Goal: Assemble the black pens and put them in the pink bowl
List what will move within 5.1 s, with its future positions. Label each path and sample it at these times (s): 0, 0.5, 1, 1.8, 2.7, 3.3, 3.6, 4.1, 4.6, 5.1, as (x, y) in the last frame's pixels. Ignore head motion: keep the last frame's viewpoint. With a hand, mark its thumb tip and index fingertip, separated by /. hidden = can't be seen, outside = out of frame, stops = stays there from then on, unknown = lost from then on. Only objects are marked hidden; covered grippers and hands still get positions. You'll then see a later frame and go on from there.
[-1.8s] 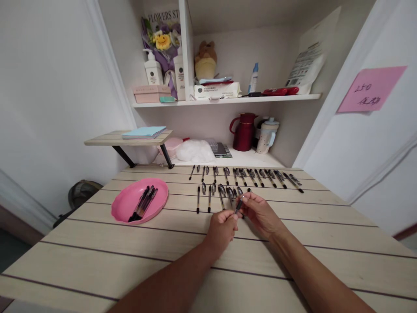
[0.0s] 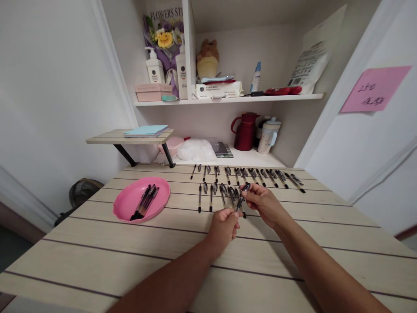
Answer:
black pen: (237, 208) (235, 209) (234, 209) (196, 178) (144, 201) (148, 200) stops
clear pen cap with black clip: (246, 189) (239, 195) (238, 197) (202, 171) (151, 192) hidden hidden hidden hidden hidden
black pen: (242, 209) (242, 209) (242, 209) (242, 209) (242, 209) (242, 209) (242, 209) (225, 214) (226, 219) (231, 219)
left hand: (239, 215)/(243, 217) (237, 215)/(240, 218) (237, 216)/(238, 220) (195, 184)/(196, 182) (146, 195)/(144, 201) (207, 208)/(212, 206) (234, 208)/(235, 205) (224, 199)/(222, 203) (229, 203)/(225, 208) (237, 210)/(235, 213)
right hand: (242, 193)/(242, 190) (236, 201)/(237, 202) (234, 203)/(239, 205) (257, 194)/(254, 199) (258, 195)/(254, 198) (240, 206)/(246, 213) (242, 206)/(247, 214) (256, 196)/(256, 203) (250, 201)/(250, 205) (247, 186)/(247, 187)

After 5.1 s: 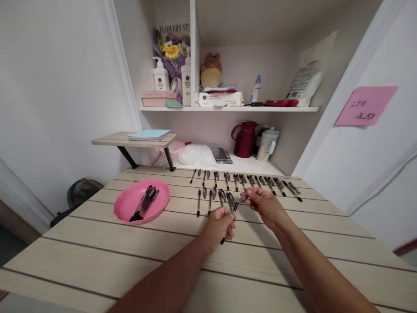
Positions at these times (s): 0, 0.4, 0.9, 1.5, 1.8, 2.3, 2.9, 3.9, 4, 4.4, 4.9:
black pen: (229, 223) (230, 220) (231, 218) (229, 217) (233, 214) (235, 217) (234, 215) (234, 224) (234, 224) stops
left hand: (236, 215)/(233, 218) (236, 215)/(233, 218) (237, 215)/(233, 218) (235, 215)/(233, 217) (236, 215)/(235, 217) (239, 215)/(236, 218) (237, 214)/(238, 216) (238, 213)/(243, 220) (241, 215)/(241, 220) (241, 216)/(238, 220) (241, 216)/(237, 219)
right hand: (246, 192)/(246, 193) (241, 193)/(241, 195) (240, 197)/(240, 200) (237, 198)/(239, 202) (245, 194)/(236, 194) (242, 196)/(238, 198) (250, 193)/(242, 197) (245, 199)/(241, 202) (243, 200)/(246, 206) (244, 202)/(246, 203) (245, 201)/(240, 199)

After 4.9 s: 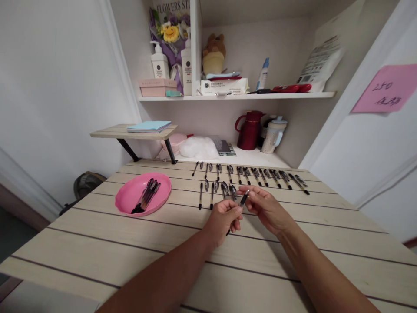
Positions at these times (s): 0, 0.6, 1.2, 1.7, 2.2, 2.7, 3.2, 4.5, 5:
black pen: (237, 214) (230, 206) (229, 205) (228, 205) (229, 206) (230, 205) (226, 199) (226, 202) (178, 199)
clear pen cap with black clip: hidden hidden (246, 191) (247, 186) (246, 177) (239, 181) (232, 184) (230, 193) (183, 188)
left hand: (243, 209)/(239, 212) (236, 203)/(232, 206) (233, 201)/(231, 205) (234, 201)/(231, 205) (234, 202)/(231, 206) (234, 205)/(233, 205) (231, 201)/(228, 201) (232, 203)/(230, 200) unknown
right hand: (247, 194)/(243, 192) (238, 186)/(238, 189) (244, 177)/(240, 177) (244, 186)/(242, 183) (246, 178)/(245, 168) (237, 186)/(233, 175) (227, 187)/(228, 184) (234, 181)/(231, 185) unknown

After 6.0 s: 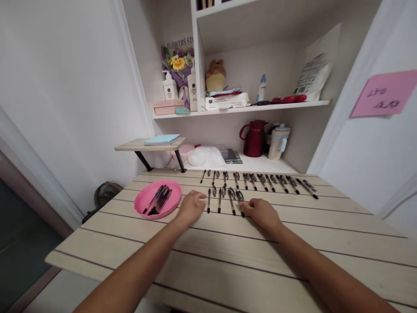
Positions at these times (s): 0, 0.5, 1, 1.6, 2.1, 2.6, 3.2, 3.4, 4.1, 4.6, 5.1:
black pen: (240, 204) (236, 197) (222, 215) (223, 211) (229, 216) (229, 214) (230, 209) stops
left hand: (203, 202)/(206, 199) (233, 208)/(233, 208) (225, 201)/(223, 206) (227, 204)/(226, 208) (236, 211)/(233, 215) stops
right hand: (243, 204)/(250, 214) (238, 208)/(241, 212) (245, 201)/(249, 206) (249, 206)/(250, 207) (244, 188)/(245, 189) (239, 191)/(240, 194) (239, 190)/(239, 193) (239, 191)/(238, 192) (240, 193)/(239, 194) (240, 194)/(237, 193) (239, 195)/(241, 198)

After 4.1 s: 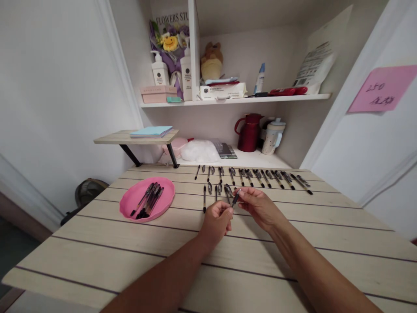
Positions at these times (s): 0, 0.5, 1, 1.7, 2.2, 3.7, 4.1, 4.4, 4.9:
black pen: (230, 210) (232, 210) (231, 211) (232, 210) (231, 209) (222, 210) (224, 207) stops
clear pen cap with black clip: hidden hidden hidden hidden hidden (237, 190) (234, 177) (232, 178) (228, 188)
left hand: (233, 210)/(231, 213) (235, 210)/(231, 214) (235, 211)/(231, 215) (234, 211)/(231, 215) (234, 211)/(231, 215) (225, 205)/(225, 208) stops
right hand: (240, 193)/(238, 193) (240, 194)/(236, 191) (239, 195)/(240, 197) (241, 195)/(237, 193) (240, 196)/(236, 194) (238, 193)/(239, 191) (234, 176)/(239, 178) (231, 179)/(235, 180) (225, 191)/(227, 190)

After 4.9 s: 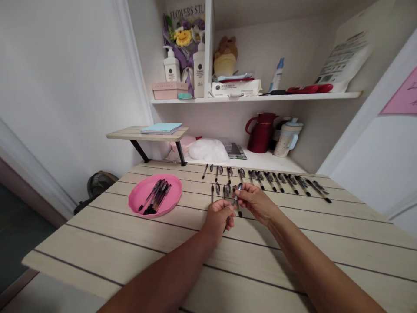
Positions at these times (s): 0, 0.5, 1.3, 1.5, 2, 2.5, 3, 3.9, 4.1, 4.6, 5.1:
black pen: (231, 208) (230, 202) (161, 192) (158, 196) stops
clear pen cap with black clip: (238, 190) (236, 189) (164, 186) hidden hidden hidden hidden hidden hidden hidden hidden
black pen: (238, 207) (238, 207) (238, 207) (238, 207) (236, 199) (220, 213) (224, 214) (234, 211) stops
left hand: (234, 208)/(233, 209) (233, 205)/(230, 206) (167, 195)/(166, 195) (190, 196)/(189, 196) (232, 207)/(231, 206) (222, 197)/(222, 199) (229, 202)/(232, 205) (234, 206)/(239, 210) (234, 206)/(239, 210) (236, 210)/(239, 209) (236, 210)/(239, 211)
right hand: (235, 192)/(237, 192) (239, 189)/(236, 191) (254, 194)/(251, 198) (249, 196)/(249, 203) (239, 206)/(241, 213) (240, 200)/(241, 205) (245, 200)/(245, 203) (244, 191)/(241, 191) (240, 195)/(239, 195) stops

